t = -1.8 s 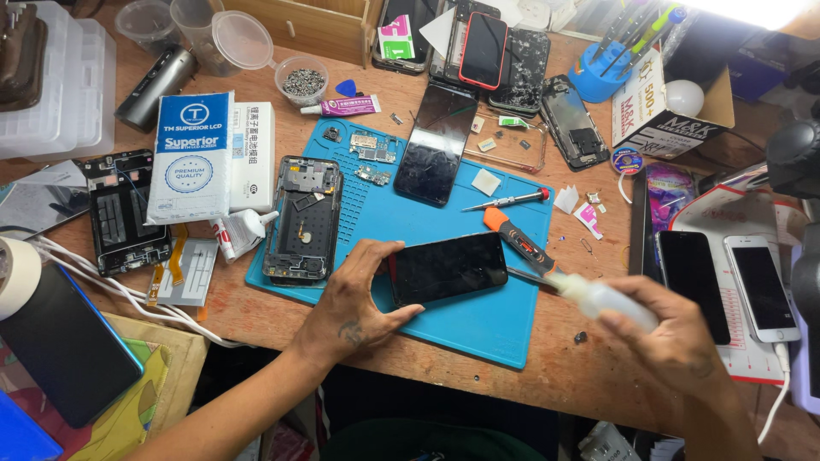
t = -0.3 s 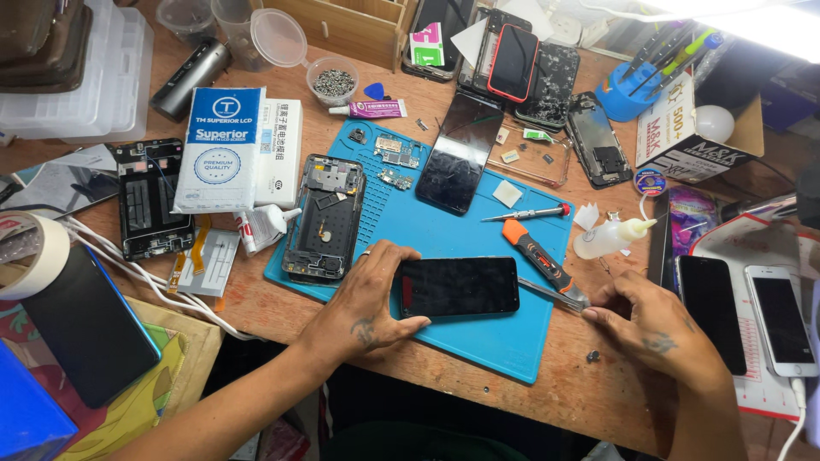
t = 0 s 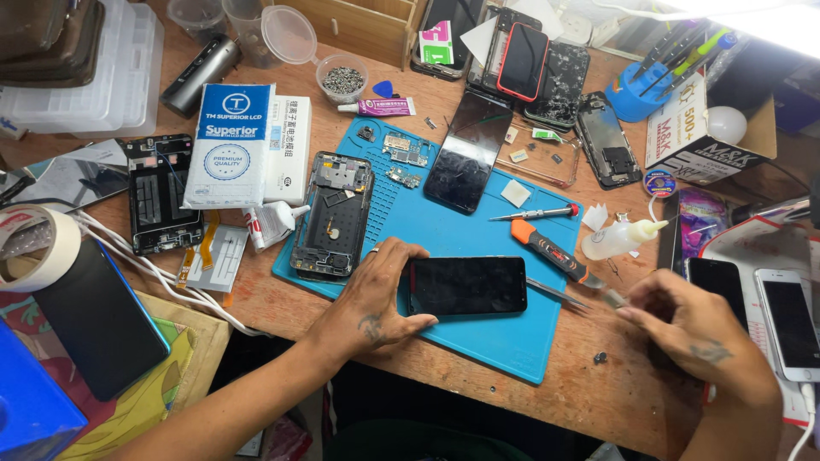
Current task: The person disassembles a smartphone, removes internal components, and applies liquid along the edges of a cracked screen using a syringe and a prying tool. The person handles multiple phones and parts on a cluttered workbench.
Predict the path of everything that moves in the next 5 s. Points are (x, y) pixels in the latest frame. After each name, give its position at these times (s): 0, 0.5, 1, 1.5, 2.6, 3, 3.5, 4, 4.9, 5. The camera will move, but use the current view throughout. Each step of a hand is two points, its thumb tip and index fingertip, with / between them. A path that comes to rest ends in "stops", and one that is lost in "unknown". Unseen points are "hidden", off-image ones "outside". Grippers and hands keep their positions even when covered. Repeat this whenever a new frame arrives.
black smartphone with red patch on screen: (466, 284) (464, 289) (453, 295) (457, 295) (458, 296) (457, 295) (456, 296) (455, 298) (463, 298) (463, 298)
small metal razor blade: (616, 300) (488, 255) (523, 281) (507, 262) (462, 262) stops
left hand: (434, 326)/(424, 258) (433, 332)/(417, 263) (419, 331)/(409, 266) (429, 336)/(415, 265) (438, 341)/(418, 268) (440, 341)/(418, 270) (432, 340)/(416, 271) (429, 340)/(415, 271) (439, 341)/(418, 270) (442, 341)/(417, 273)
right hand: (621, 310)/(633, 296) (500, 264)/(495, 253) (533, 280)/(536, 280) (517, 264)/(520, 255) (470, 269)/(470, 261) (468, 270)/(474, 266) (469, 271)/(473, 268) (480, 281)/(477, 277) (483, 273)/(464, 266) (485, 274)/(464, 266)

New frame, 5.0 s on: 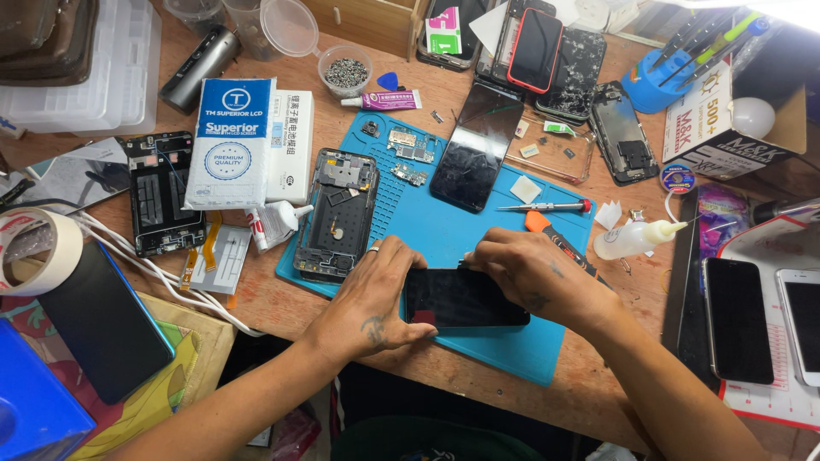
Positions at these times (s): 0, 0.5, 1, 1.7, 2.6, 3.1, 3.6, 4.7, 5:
right hand: (489, 273)/(468, 264) (484, 268)/(470, 261) (467, 281)/(457, 270) (471, 276)/(462, 266) (473, 282)/(455, 263) (471, 282)/(454, 265) (474, 269)/(459, 266) (467, 277)/(459, 268) (470, 269)/(460, 265)

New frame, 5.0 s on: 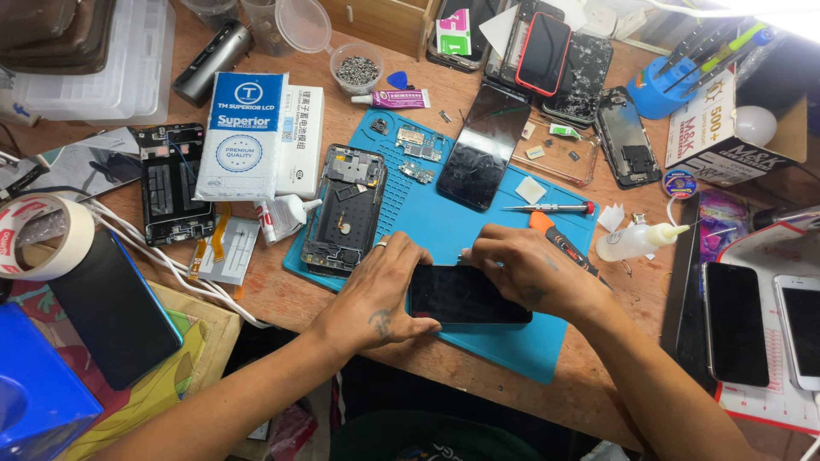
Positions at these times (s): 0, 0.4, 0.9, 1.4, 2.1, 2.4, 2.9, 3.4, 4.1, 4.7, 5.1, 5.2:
left hand: (440, 335)/(425, 264) (444, 337)/(426, 265) (441, 335)/(425, 265) (440, 334)/(426, 265) (444, 336)/(426, 268) (447, 338)/(427, 268) (448, 339)/(427, 268) (442, 337)/(427, 268) (438, 335)/(425, 267) (444, 347)/(457, 243) (445, 347)/(459, 244) (446, 345)/(464, 248)
right hand: (478, 265)/(468, 261) (470, 261)/(472, 262) (479, 273)/(466, 262) (469, 263)/(466, 262) (475, 264)/(460, 255) (471, 263)/(460, 254) (481, 262)/(459, 251) (481, 269)/(468, 262) (471, 266)/(472, 266) (480, 261)/(465, 249) (585, 243)/(586, 223) (682, 242)/(704, 233)

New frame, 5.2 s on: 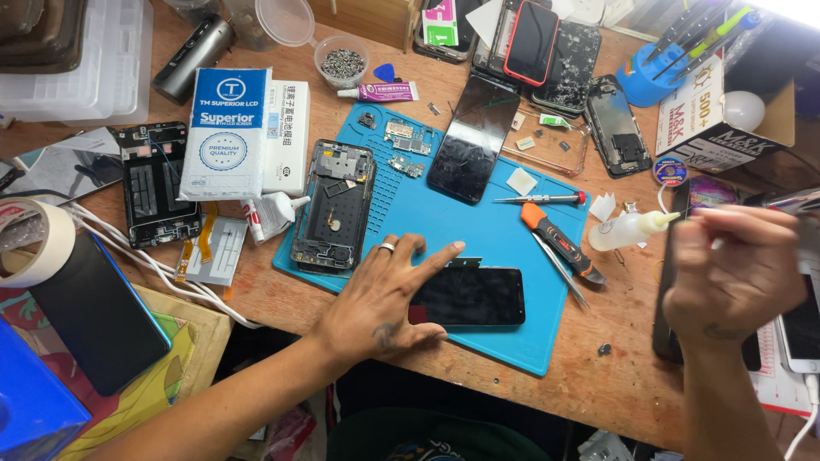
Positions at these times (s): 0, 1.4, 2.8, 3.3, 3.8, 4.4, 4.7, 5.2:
translucent squeeze bottle with needle tip: (627, 230) (556, 278) (631, 225) stops
left hand: (442, 342)/(458, 244) (444, 345)/(460, 250) (445, 348)/(460, 251) (444, 347)/(459, 250) (444, 348)/(456, 247) (444, 345)/(430, 252) (444, 345)/(426, 267) (445, 346)/(427, 267)
right hand: (676, 232)/(698, 222) (566, 303)/(559, 257) (610, 243)/(648, 213) (529, 274)/(529, 254) (477, 260)/(473, 249) (479, 273)/(483, 269) (479, 284)/(481, 280) (482, 274)/(478, 271)

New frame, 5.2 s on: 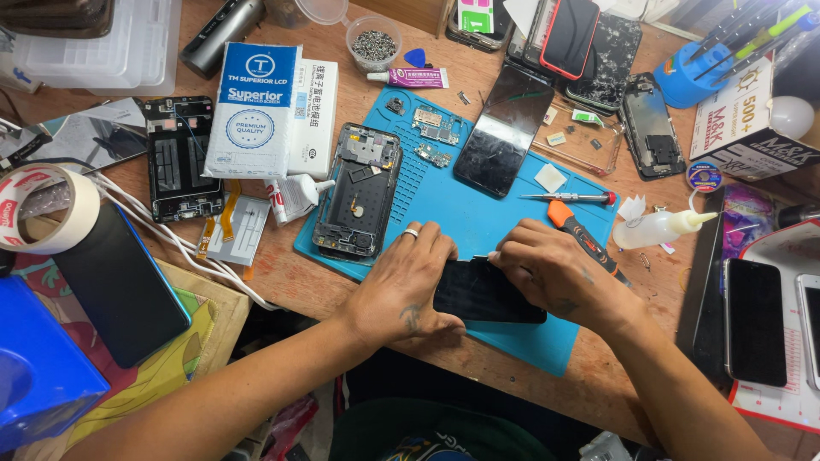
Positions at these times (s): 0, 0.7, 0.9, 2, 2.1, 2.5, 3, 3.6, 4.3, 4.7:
right hand: (503, 268)/(500, 266) (497, 265)/(495, 256) (498, 260)/(500, 254) (498, 276)/(493, 268) (496, 269)/(493, 262) (498, 256)/(491, 250) (504, 265)/(497, 262) (507, 276)/(501, 269) (504, 270)/(496, 261) (496, 269)/(492, 256)

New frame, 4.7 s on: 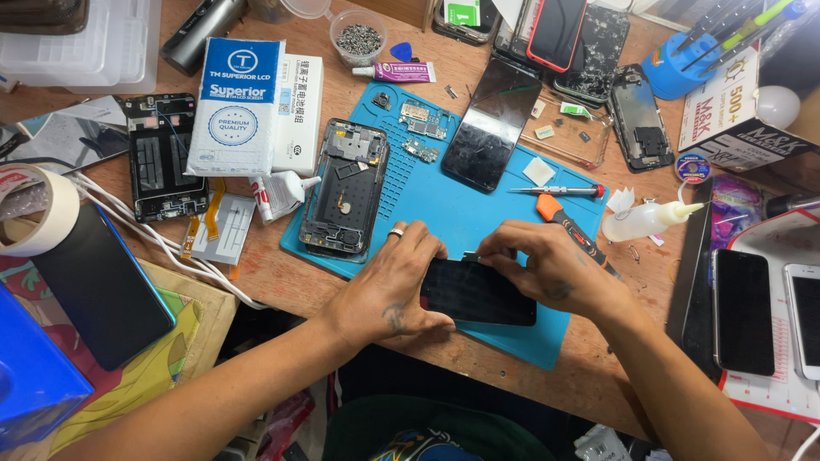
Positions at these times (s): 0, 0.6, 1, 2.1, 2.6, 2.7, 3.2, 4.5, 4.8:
black smartphone with red patch on screen: (478, 292) (481, 293) (479, 294) (488, 302) (486, 284) (484, 282) (481, 282) (465, 275) (474, 277)
small metal razor blade: (471, 256) (476, 254) (473, 255) (485, 270) (488, 264) (486, 262) (479, 264) (470, 258) (471, 259)
left hand: (456, 339)/(440, 260) (452, 335)/(442, 259) (453, 337)/(443, 259) (456, 336)/(454, 272) (454, 295)/(459, 257) (450, 295)/(459, 256) (451, 293)/(456, 262) (442, 291)/(445, 258) (447, 278)/(449, 260)
right hand: (486, 265)/(482, 252) (493, 260)/(484, 252) (492, 258)/(475, 250) (502, 279)/(498, 269) (513, 280)/(507, 273) (510, 280)/(502, 272) (495, 279)/(503, 281) (496, 273)/(487, 263) (499, 273)/(483, 263)

